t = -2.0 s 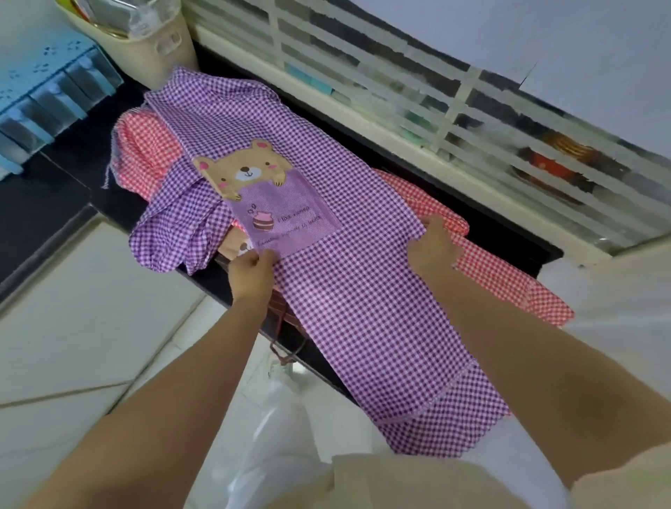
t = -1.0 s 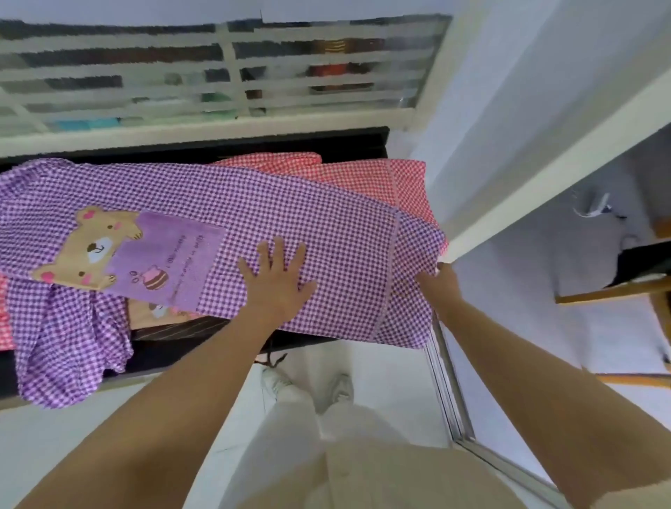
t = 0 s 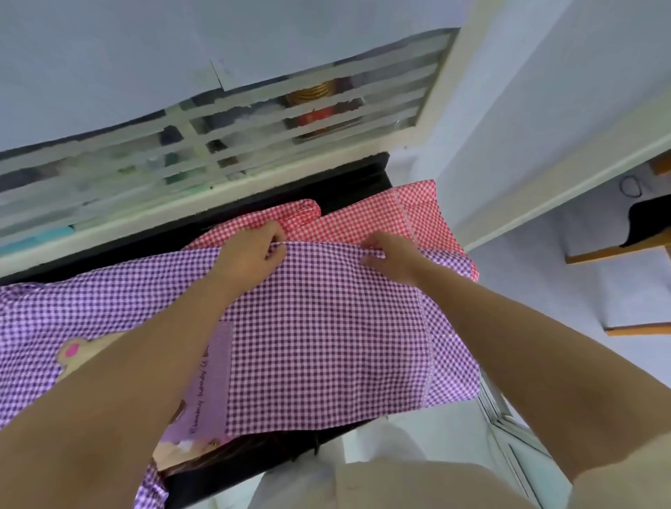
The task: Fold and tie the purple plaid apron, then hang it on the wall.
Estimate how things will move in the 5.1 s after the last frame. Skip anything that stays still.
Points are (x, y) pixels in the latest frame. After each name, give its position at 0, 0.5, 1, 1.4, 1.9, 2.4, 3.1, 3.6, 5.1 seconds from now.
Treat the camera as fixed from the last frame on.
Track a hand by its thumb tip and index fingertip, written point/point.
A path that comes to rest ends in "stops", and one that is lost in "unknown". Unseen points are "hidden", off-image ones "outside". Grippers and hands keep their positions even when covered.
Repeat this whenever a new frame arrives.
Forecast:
purple plaid apron: (246, 336) (225, 318) (240, 326) (242, 342) (188, 339) (156, 337) (140, 369) (157, 368) (150, 346)
left hand: (284, 243)/(281, 241) (296, 256)/(296, 241) (359, 314)/(344, 285) (356, 339)/(332, 303) (225, 370)/(223, 343) outside outside (11, 332)/(13, 341) (101, 345)/(85, 307)
right hand: (361, 255)/(363, 246) (375, 234)/(376, 236) (443, 296)/(467, 280) (456, 332)/(460, 324) (264, 321)/(268, 274) (88, 370)/(85, 336) (77, 308)/(109, 301) (91, 328)/(115, 335) (89, 275)/(101, 243)

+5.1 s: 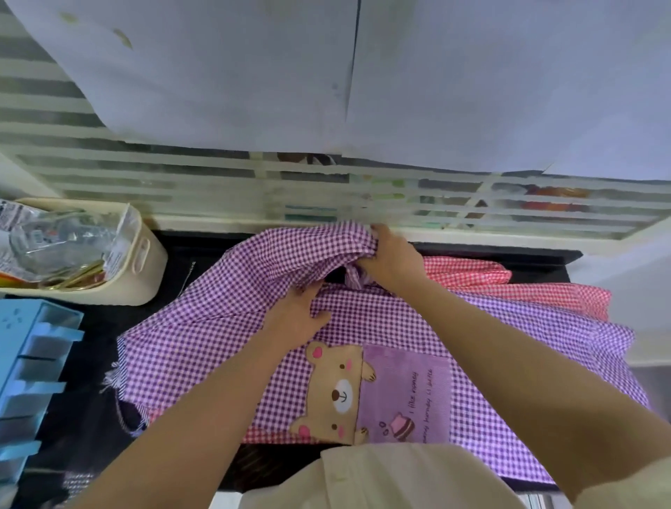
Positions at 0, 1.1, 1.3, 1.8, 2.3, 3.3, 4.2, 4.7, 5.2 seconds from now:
purple plaid apron: (367, 331) (376, 348) (374, 348) (374, 342) (368, 337) (374, 364) (399, 368) (371, 366) (350, 353)
left hand: (328, 313)/(319, 279) (312, 314)/(312, 313) (292, 292)/(307, 303) (275, 291)/(287, 310) (203, 302)/(232, 305) (272, 347)/(270, 348) (294, 393)/(269, 391) (151, 380)/(162, 368) (159, 350)/(161, 365)
right hand: (359, 258)/(368, 238) (405, 331)/(414, 330) (422, 325)/(423, 323) (377, 349)/(379, 339) (319, 396)/(285, 376) (435, 352)/(433, 348) (498, 357)/(517, 326) (323, 320)/(333, 299) (325, 305)/(335, 290)

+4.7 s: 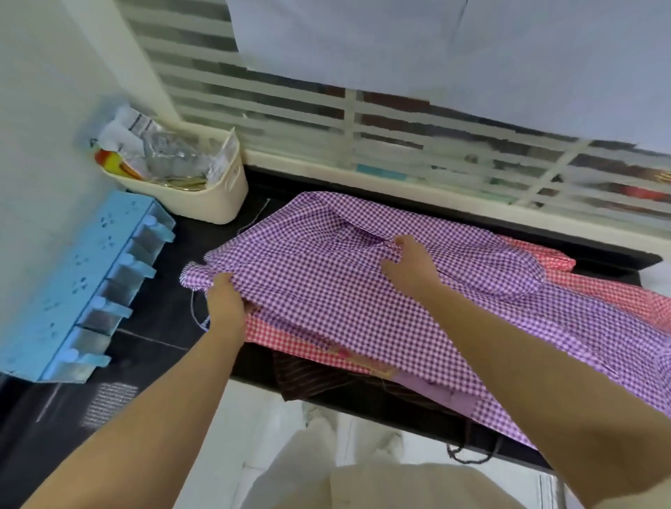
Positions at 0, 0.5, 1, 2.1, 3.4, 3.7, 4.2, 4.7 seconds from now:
purple plaid apron: (419, 310) (400, 297) (426, 291) (441, 305) (428, 312) (434, 315) (440, 325) (443, 322)
left hand: (231, 273)/(238, 269) (236, 258)/(234, 272) (345, 274)/(355, 247) (395, 305)/(372, 280) (339, 257)/(340, 259) (333, 274)/(331, 273) (335, 312)/(339, 312) (284, 246)/(288, 257)
right hand: (382, 260)/(393, 246) (383, 253)/(395, 242) (387, 267)/(406, 243) (456, 266)/(490, 240) (502, 363)/(544, 368) (554, 352)/(567, 368) (508, 315)/(537, 303) (342, 335)/(353, 277)

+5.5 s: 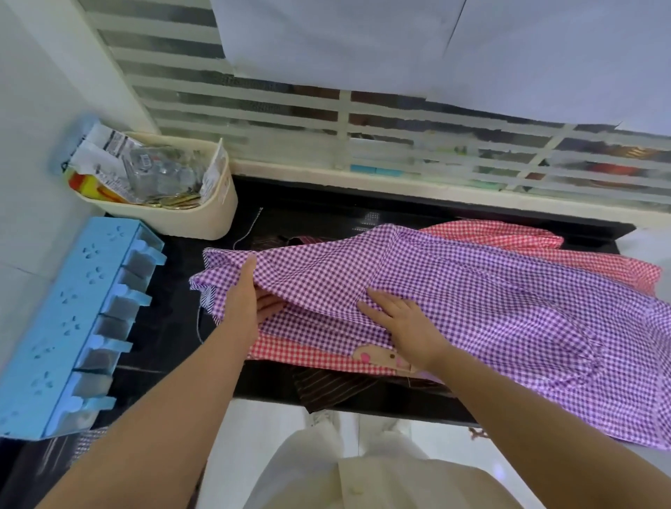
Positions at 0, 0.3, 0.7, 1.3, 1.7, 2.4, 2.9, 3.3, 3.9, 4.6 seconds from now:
purple plaid apron: (446, 310) (447, 309) (442, 311) (441, 308) (454, 313) (459, 315) (469, 309) (486, 316) (451, 312) (438, 301)
left hand: (257, 259)/(268, 274) (239, 257)/(241, 260) (216, 301)/(220, 299) (397, 320)/(392, 312) (450, 360)/(442, 328) (461, 358)/(440, 351) (492, 346)/(486, 309) (512, 346)/(479, 293) (351, 301)/(337, 278) (269, 282)/(248, 258)
right hand: (390, 326)/(358, 297) (397, 332)/(365, 298) (394, 332)/(368, 293) (500, 330)/(506, 306) (559, 350)/(577, 364) (577, 352)/(579, 350) (611, 335)/(615, 332) (597, 307)/(621, 280) (437, 308)/(445, 274) (388, 317)/(393, 278)

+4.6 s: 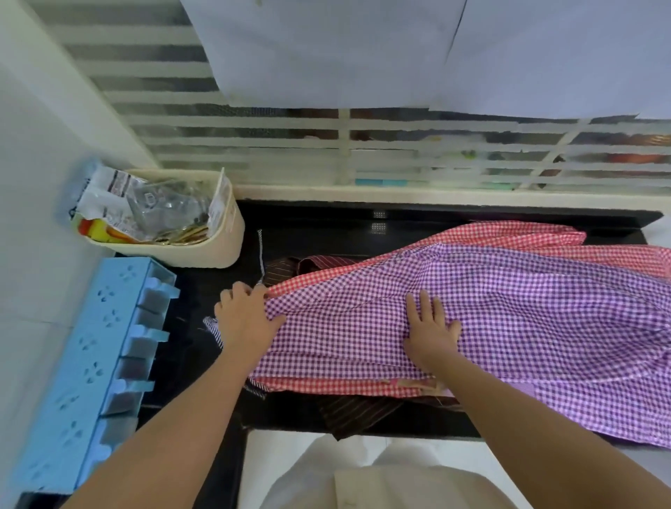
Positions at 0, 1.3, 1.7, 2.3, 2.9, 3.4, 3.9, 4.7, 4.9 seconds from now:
purple plaid apron: (461, 315) (453, 323) (460, 325) (575, 340) (602, 340) (490, 298) (505, 298) (496, 305) (497, 311)
left hand: (286, 308)/(262, 285) (270, 334)/(261, 342) (275, 324)/(247, 324) (480, 311)/(472, 295) (506, 300)/(477, 298) (376, 273)/(357, 277) (465, 323)/(431, 279) (423, 338)/(401, 301) (428, 361)/(405, 309)
right hand: (410, 333)/(411, 292) (336, 363)/(345, 307) (321, 384)/(344, 310) (490, 291)/(467, 282) (644, 350)/(624, 353) (502, 304)/(496, 307) (578, 293)/(581, 293) (596, 336)/(608, 342) (599, 347)/(618, 353)

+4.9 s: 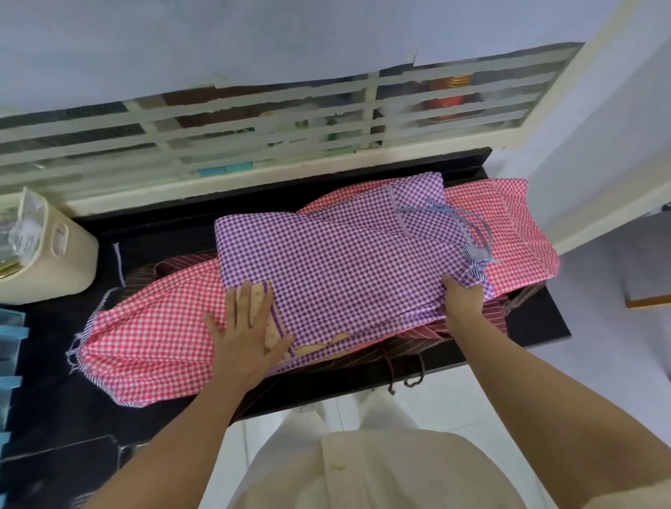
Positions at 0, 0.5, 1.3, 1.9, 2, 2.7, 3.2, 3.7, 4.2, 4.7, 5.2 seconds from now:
purple plaid apron: (351, 268) (354, 267) (354, 258) (355, 263) (355, 265) (363, 255) (402, 235) (417, 239) (371, 235) (338, 257) (351, 259)
left hand: (289, 331)/(265, 288) (286, 334)/(267, 291) (335, 279)/(321, 247) (332, 274)/(317, 252) (322, 277)/(308, 255) (284, 287)/(280, 264) (434, 235)/(401, 206) (409, 224)/(397, 209) (344, 243)/(320, 237) (275, 257)/(265, 265) (273, 255)/(262, 280)
right hand: (443, 278)/(464, 278) (448, 288)/(469, 289) (342, 263)/(341, 231) (339, 271)/(335, 244) (357, 263)/(359, 238) (342, 238)/(337, 238) (480, 278)/(429, 275) (451, 303)/(446, 296) (418, 265)/(421, 262) (389, 284)/(393, 274) (406, 292)/(407, 290)

